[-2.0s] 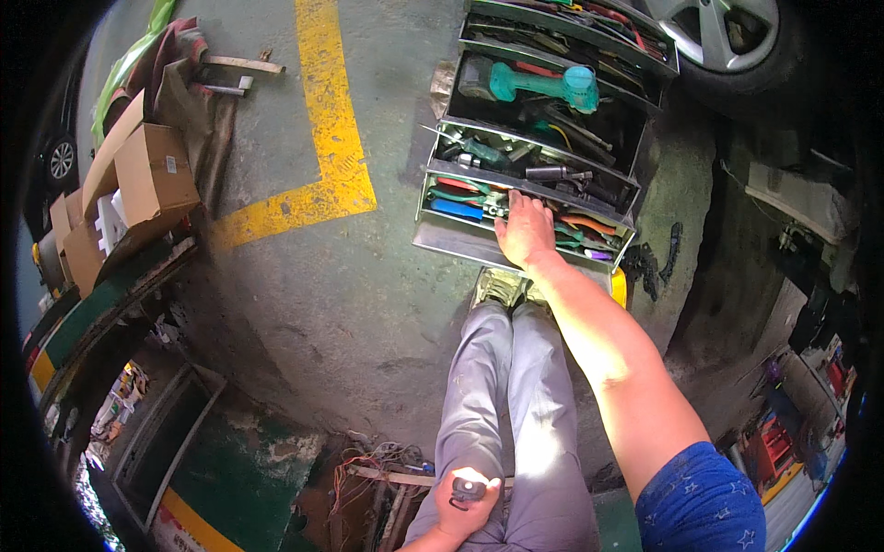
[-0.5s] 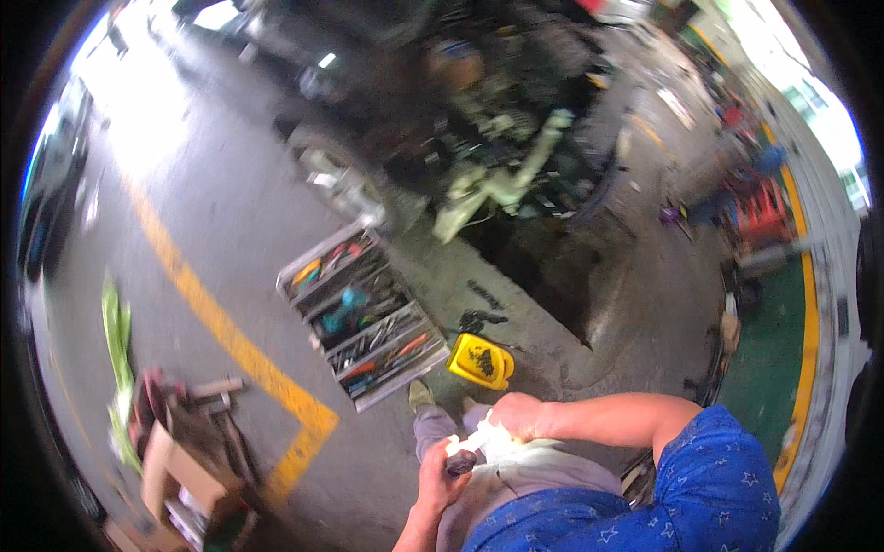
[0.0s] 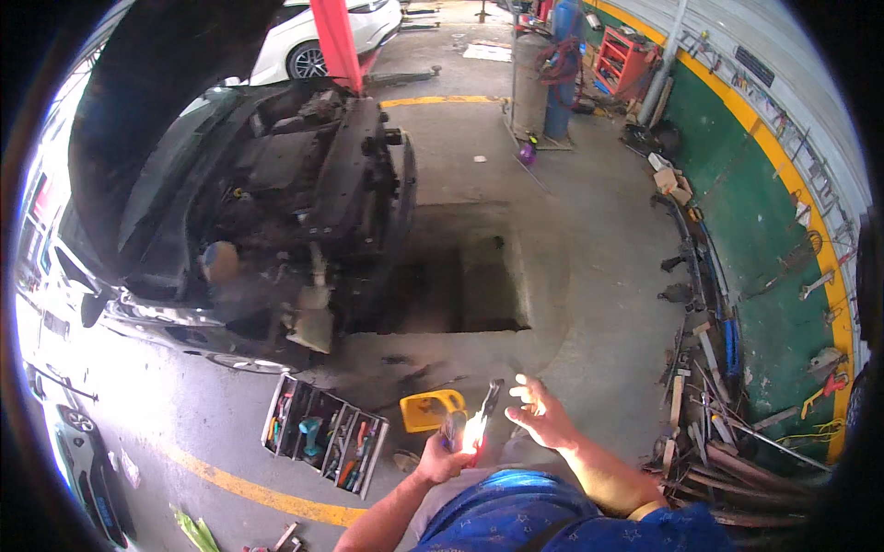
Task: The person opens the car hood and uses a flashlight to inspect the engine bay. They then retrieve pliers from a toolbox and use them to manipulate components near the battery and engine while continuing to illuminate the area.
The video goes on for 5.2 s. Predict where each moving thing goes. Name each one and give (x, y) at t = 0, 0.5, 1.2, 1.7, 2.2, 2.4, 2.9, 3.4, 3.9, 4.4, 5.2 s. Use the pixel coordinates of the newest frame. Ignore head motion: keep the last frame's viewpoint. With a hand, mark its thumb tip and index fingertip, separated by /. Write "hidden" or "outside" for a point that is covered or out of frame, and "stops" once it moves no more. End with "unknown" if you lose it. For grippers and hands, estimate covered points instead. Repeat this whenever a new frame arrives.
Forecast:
black and yellow flashlight: (454, 428) (574, 323) (524, 135) (435, 94) (343, 94) (327, 91) stops
red-handled hose clamp pliers: (482, 417) (595, 298) (551, 111) (496, 50) (434, 49) (414, 60) (393, 79) (380, 83) (364, 84) (357, 103) (351, 108)
left hand: (476, 454)/(475, 445) (575, 300)/(589, 311) (527, 118)/(533, 129) (445, 86)/(436, 87) (349, 92)/(338, 86) (329, 91)/(326, 83) (331, 97)/(334, 91) (333, 93)/(333, 91) (331, 94)/(331, 89) (354, 105)/(350, 109) (347, 109)/(347, 114)
right hand: (507, 413)/(515, 382) (599, 303)/(594, 304) (563, 114)/(567, 120) (502, 49)/(506, 53) (439, 46)/(443, 49) (419, 56)/(424, 57) (395, 74)/(399, 70) (380, 79)/(385, 75) (364, 82)/(369, 78) (358, 102)/(363, 98) (351, 102)/(359, 107)

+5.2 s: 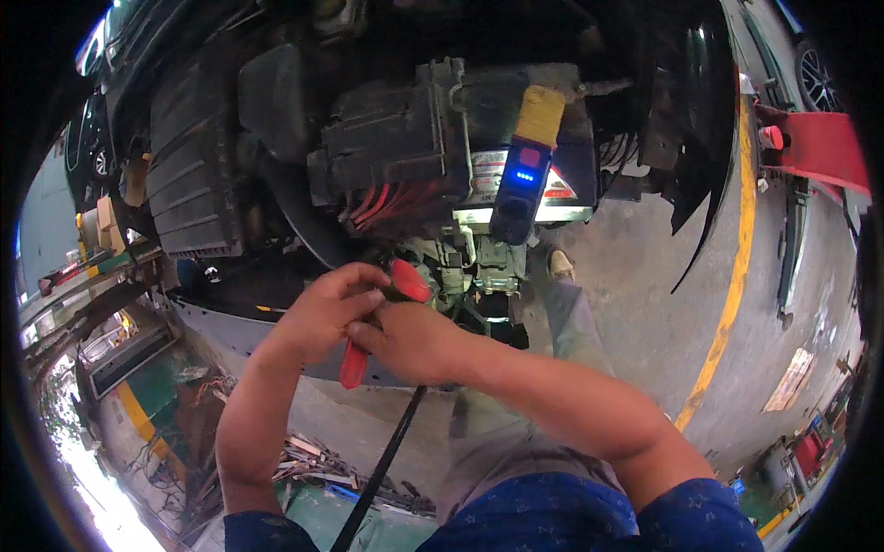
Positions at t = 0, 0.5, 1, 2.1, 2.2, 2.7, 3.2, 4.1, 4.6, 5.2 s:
red-handled hose clamp pliers: (387, 306) (403, 303) (418, 294) (378, 301) (377, 301) (385, 297) (386, 299) (406, 295) (391, 304) (439, 293)
left hand: (377, 294)/(386, 282) (398, 316)/(409, 305) (379, 315)/(395, 290) (342, 317)/(347, 302) (344, 320)/(351, 303) (364, 312)/(377, 293) (365, 309)/(377, 290) (402, 329)/(397, 306) (396, 328)/(387, 307) (449, 304)/(405, 299)
right hand: (356, 332)/(375, 340) (434, 366)/(437, 292) (418, 325)/(445, 316) (382, 333)/(391, 319) (381, 331)/(387, 316) (384, 336)/(393, 320) (390, 339)/(398, 321) (393, 344)/(407, 299) (395, 334)/(401, 303) (468, 315)/(473, 309)

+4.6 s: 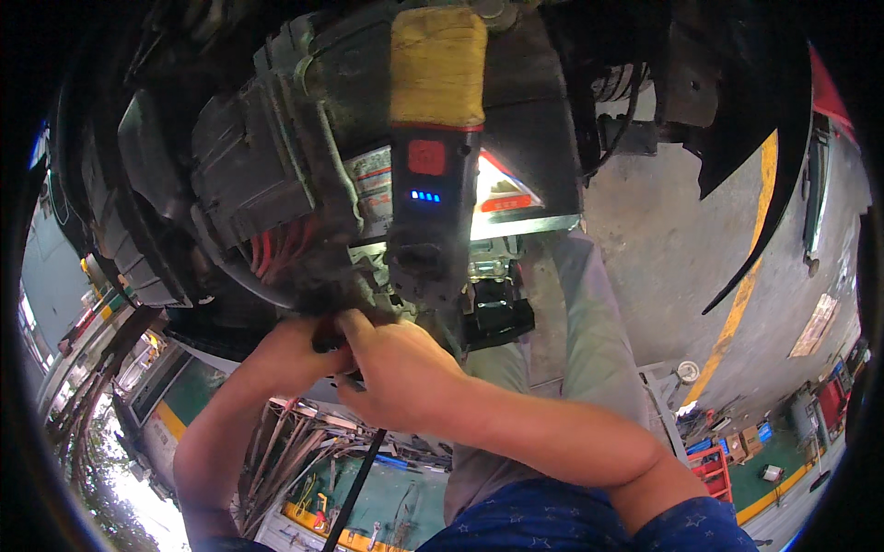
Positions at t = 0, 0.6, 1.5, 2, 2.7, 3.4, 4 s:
red-handled hose clamp pliers: (345, 335) (392, 321) (423, 322) (400, 335) (405, 327) (398, 308) (393, 307)
left hand: (356, 361)/(350, 329) (401, 341)/(359, 328) (418, 362)/(402, 323) (392, 360)/(383, 351) (374, 367)/(361, 374) (359, 341)/(339, 351) (362, 341)/(344, 352)
right hand: (349, 378)/(352, 337) (427, 348)/(435, 336) (440, 338)/(448, 325) (405, 369)/(423, 334) (459, 350)/(468, 351) (435, 321)/(452, 332) (426, 326)/(440, 335)

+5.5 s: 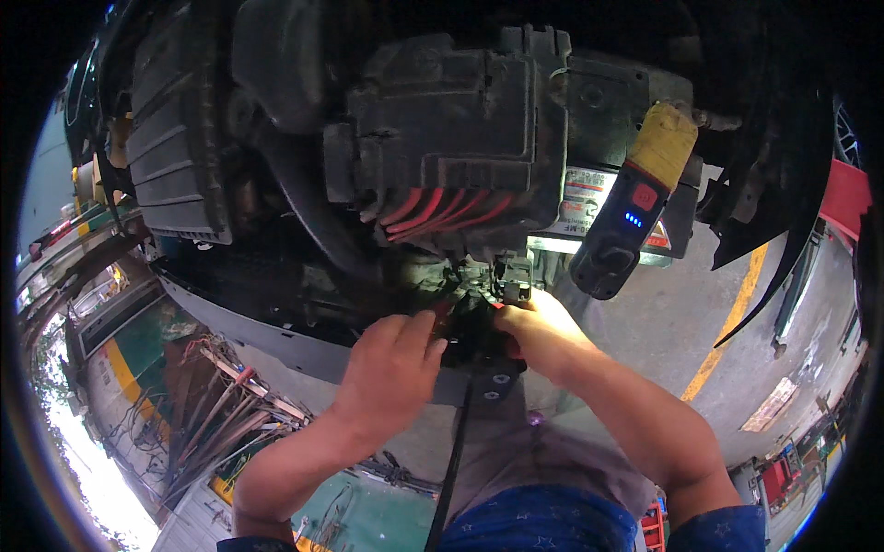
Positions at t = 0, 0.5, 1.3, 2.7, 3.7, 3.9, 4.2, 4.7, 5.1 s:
black and yellow flashlight: (641, 200) (641, 200) (641, 200) (588, 231) (371, 348) (379, 327) (363, 310) (432, 293) (432, 288)
red-handled hose clamp pliers: (472, 297) (509, 300) (488, 310) (520, 320) (524, 311) (530, 308) (533, 310) (545, 290) (546, 299)
left hand: (436, 343)/(428, 315) (493, 352)/(496, 324) (450, 334)/(475, 292) (631, 186)/(601, 113) (373, 410)/(383, 353) (376, 384)/(388, 338) (393, 346)/(367, 324) (409, 321)/(398, 281) (410, 317)/(399, 277)
right hand: (494, 313)/(494, 321) (551, 309)/(532, 287) (470, 355)/(492, 341) (536, 369)/(551, 357) (538, 356)/(557, 360) (542, 350)/(559, 350) (546, 352)/(560, 347) (574, 319)/(564, 306) (569, 322)/(573, 304)

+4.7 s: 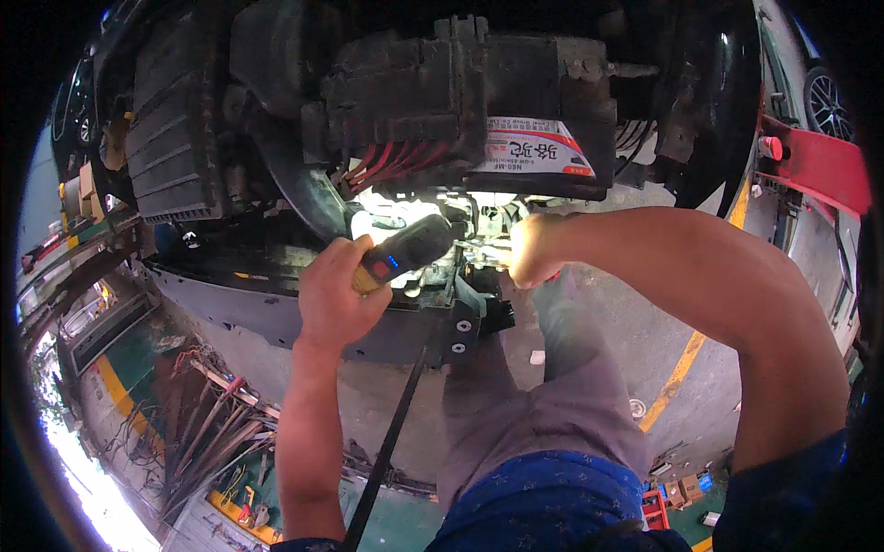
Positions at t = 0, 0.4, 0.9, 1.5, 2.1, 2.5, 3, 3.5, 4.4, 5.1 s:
red-handled hose clamp pliers: (506, 255) (507, 263) (508, 268) (503, 257) (502, 254) (515, 260) (515, 258) (497, 261) (496, 255) (487, 261)
right hand: (535, 279)/(526, 271) (530, 282)/(534, 267) (535, 294)/(543, 275) (526, 275)/(540, 269) (538, 271)/(544, 265) (548, 277)/(551, 267) (527, 265)/(538, 266) (529, 281)/(530, 277) (525, 272)/(524, 269) (537, 286)/(530, 278)

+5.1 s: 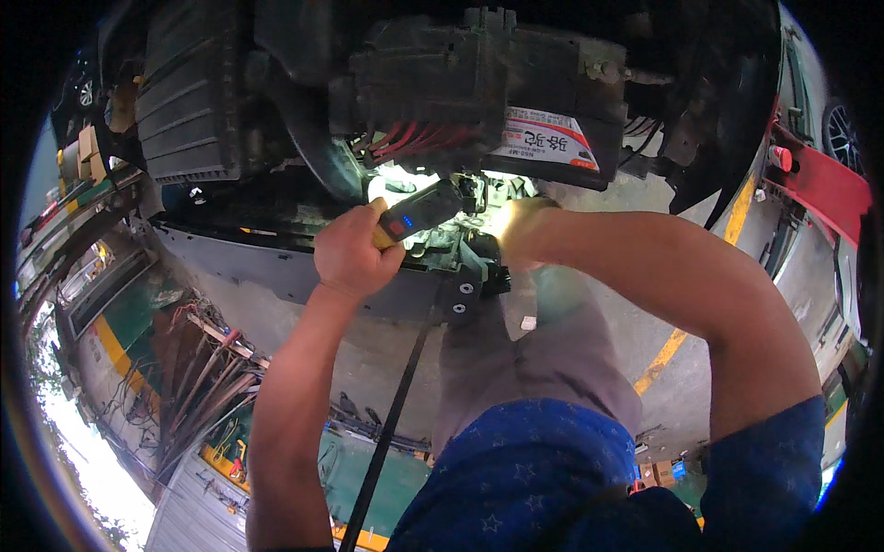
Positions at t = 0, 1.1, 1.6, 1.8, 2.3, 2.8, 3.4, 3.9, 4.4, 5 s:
red-handled hose clamp pliers: (493, 228) (503, 237) (512, 243) (525, 230) (508, 242) (520, 243) (521, 253) (525, 251) (525, 250) (500, 242)
right hand: (538, 257)/(532, 248) (532, 261)/(528, 252) (545, 267)/(543, 257) (555, 255)/(556, 245) (533, 263)/(536, 261) (548, 256)/(557, 254) (552, 272)/(554, 268) (552, 268)/(553, 261) (549, 267)/(552, 260) (525, 258)/(522, 261)

